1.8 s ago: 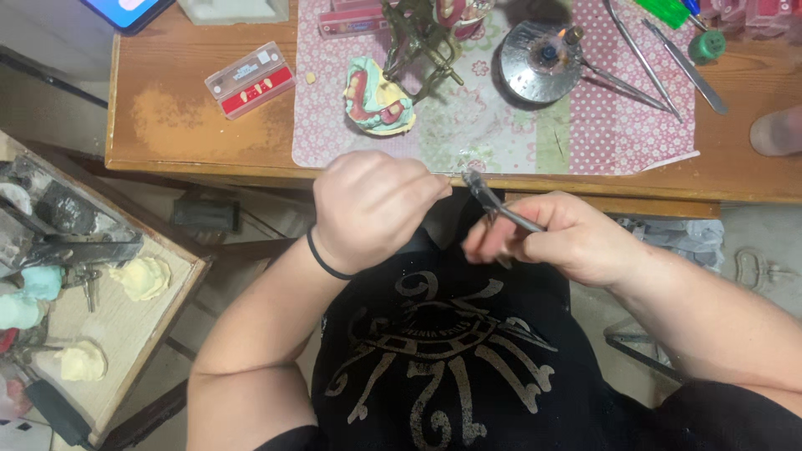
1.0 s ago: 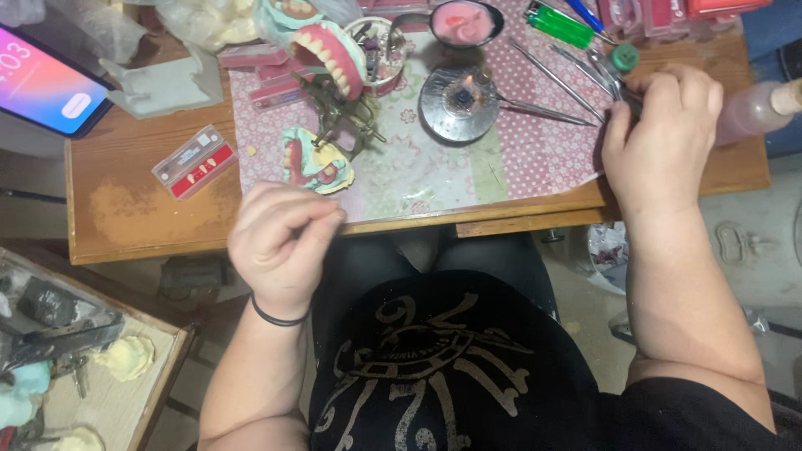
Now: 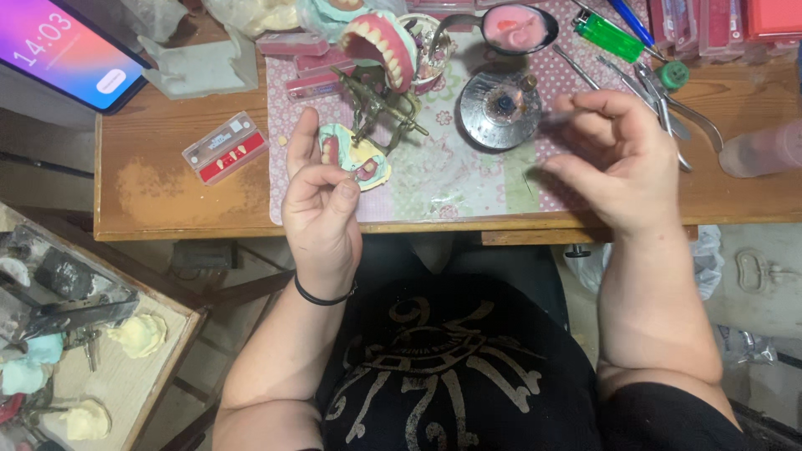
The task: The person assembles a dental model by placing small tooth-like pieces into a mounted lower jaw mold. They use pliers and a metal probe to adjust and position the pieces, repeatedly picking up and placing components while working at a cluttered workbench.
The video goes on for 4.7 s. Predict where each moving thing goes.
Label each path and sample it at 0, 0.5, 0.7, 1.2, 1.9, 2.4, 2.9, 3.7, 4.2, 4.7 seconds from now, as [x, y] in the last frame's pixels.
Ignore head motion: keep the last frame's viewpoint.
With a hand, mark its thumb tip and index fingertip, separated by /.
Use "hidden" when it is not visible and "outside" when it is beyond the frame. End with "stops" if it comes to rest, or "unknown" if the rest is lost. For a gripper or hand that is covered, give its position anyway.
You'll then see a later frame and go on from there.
metal wax spatula: [579, 115] [588, 112] [601, 108] [584, 66] [591, 59] [588, 76] [596, 79] [580, 111] [420, 198] [384, 215]
small wire piece: [355, 174] [295, 125] [327, 125] [340, 129] stops
left hand: [353, 183]/[346, 186] [302, 133]/[292, 138] [326, 124]/[319, 122] [336, 128]/[329, 127] stops
right hand: [546, 163]/[575, 105] [604, 103]/[570, 97] [618, 99]/[603, 97] [595, 62]/[593, 58] [615, 57]/[604, 50] [600, 71]/[593, 65] [623, 74]/[607, 72] [608, 102]/[590, 104] [425, 201]/[413, 191] [394, 237]/[382, 225]

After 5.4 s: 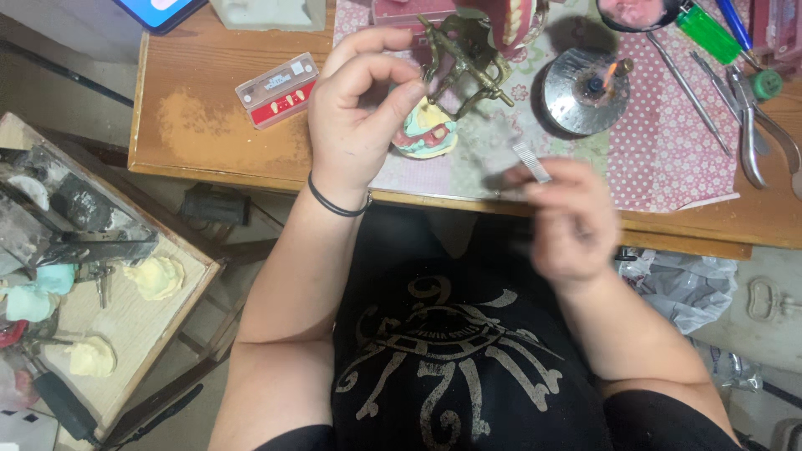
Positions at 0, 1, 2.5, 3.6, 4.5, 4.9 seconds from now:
metal wax spatula: [536, 170] [657, 123] [644, 155] [676, 133] [568, 202] [473, 190]
small wire piece: [424, 81] [433, 173] [416, 139] [405, 141] [415, 151] [417, 150]
left hand: [419, 83]/[413, 81] [429, 165]/[422, 173] [407, 140]/[396, 139] [402, 141]/[398, 143] [410, 152]/[399, 155] [408, 150]/[400, 155]
right hand: [552, 205]/[529, 193] [666, 143]/[658, 142] [653, 138]/[652, 125] [674, 130]/[662, 113] [549, 196]/[532, 179] [472, 206]/[461, 191]

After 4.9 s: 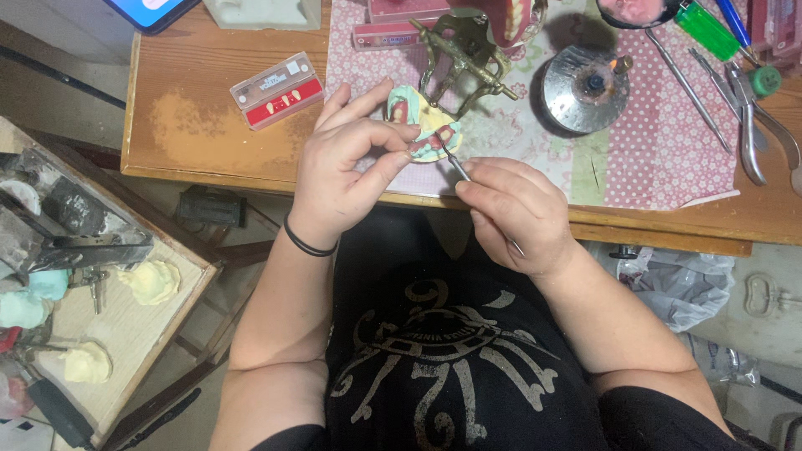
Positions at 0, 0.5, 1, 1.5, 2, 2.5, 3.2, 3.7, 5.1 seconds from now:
metal wax spatula: [474, 190] [469, 188] [496, 185] [654, 126] [653, 136] [653, 136] [653, 136] [653, 136] [500, 166]
small wire piece: [416, 150] [416, 149] [415, 150] [415, 142] [439, 163] [390, 158] [420, 142] stops
left hand: [407, 150]/[399, 155] [407, 150]/[399, 155] [406, 148]/[398, 157] [408, 142]/[397, 150] [431, 165]/[432, 165] [391, 157]/[382, 160] [417, 152]/[411, 141] [414, 157]/[411, 150] [415, 147]/[413, 143]
right hand: [473, 207]/[461, 191] [468, 202]/[457, 190] [506, 217]/[485, 195] [671, 137]/[666, 131] [478, 164]/[474, 152] [455, 140]/[454, 147] [439, 141]/[430, 140] [555, 133]/[548, 123] [493, 165]/[475, 159]

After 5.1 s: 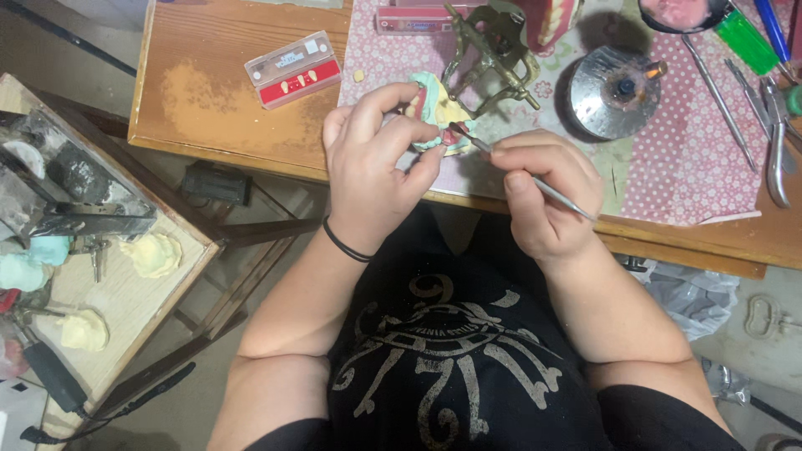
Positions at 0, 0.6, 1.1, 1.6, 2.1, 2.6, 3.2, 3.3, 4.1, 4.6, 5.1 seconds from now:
metal wax spatula: [524, 173] [506, 180] [505, 179] [505, 178] [528, 166] [518, 175] [509, 176] [510, 177] [681, 168] [711, 181] [783, 150]
small wire piece: [445, 138] [444, 139] [444, 139] [442, 139] [443, 140] [442, 141] [443, 140] [443, 141] [447, 142] [450, 141] [459, 126]
left hand: [436, 144]/[434, 140] [437, 141]/[431, 139] [438, 149]/[430, 143] [431, 150]/[427, 141] [434, 149]/[429, 137] [434, 144]/[429, 137] [435, 146]/[431, 138] [437, 146]/[433, 137] [449, 141]/[436, 142] [449, 137]/[443, 144] [456, 121]/[444, 123]
right hand: [517, 170]/[498, 162] [500, 176]/[482, 177] [499, 175]/[480, 176] [499, 176]/[482, 176] [527, 171]/[507, 163] [515, 175]/[496, 169] [503, 179]/[486, 175] [502, 178]/[485, 176] [647, 191]/[622, 174] [646, 194]/[620, 176] [718, 164]/[714, 159]

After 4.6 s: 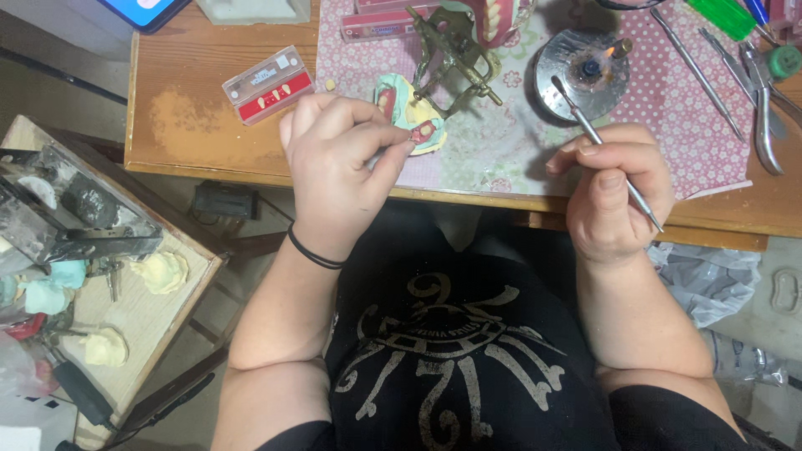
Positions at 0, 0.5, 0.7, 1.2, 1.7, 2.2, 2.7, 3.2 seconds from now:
metal pliers: [767, 103] [767, 103] [767, 103] [765, 107] outside [562, 194] [552, 191] [547, 188]
metal wax spatula: [608, 154] [732, 115] [762, 100] [767, 130] stops
small wire piece: [415, 139] [419, 123] [454, 125] [541, 158] [544, 163] [544, 179] [536, 169] [531, 159]
left hand: [412, 135]/[409, 142] [414, 119]/[405, 122] [446, 122]/[441, 123] [535, 149]/[527, 152] [532, 154]/[529, 158] [531, 170]/[532, 178] [526, 164]/[522, 164] [524, 156]/[514, 156]
right hand: [609, 173]/[586, 158] [696, 136]/[690, 132] [672, 126]/[662, 118] [766, 136]/[786, 141] [749, 180]/[744, 196] [572, 252]/[522, 212] [575, 240]/[527, 221] [567, 231]/[525, 208]

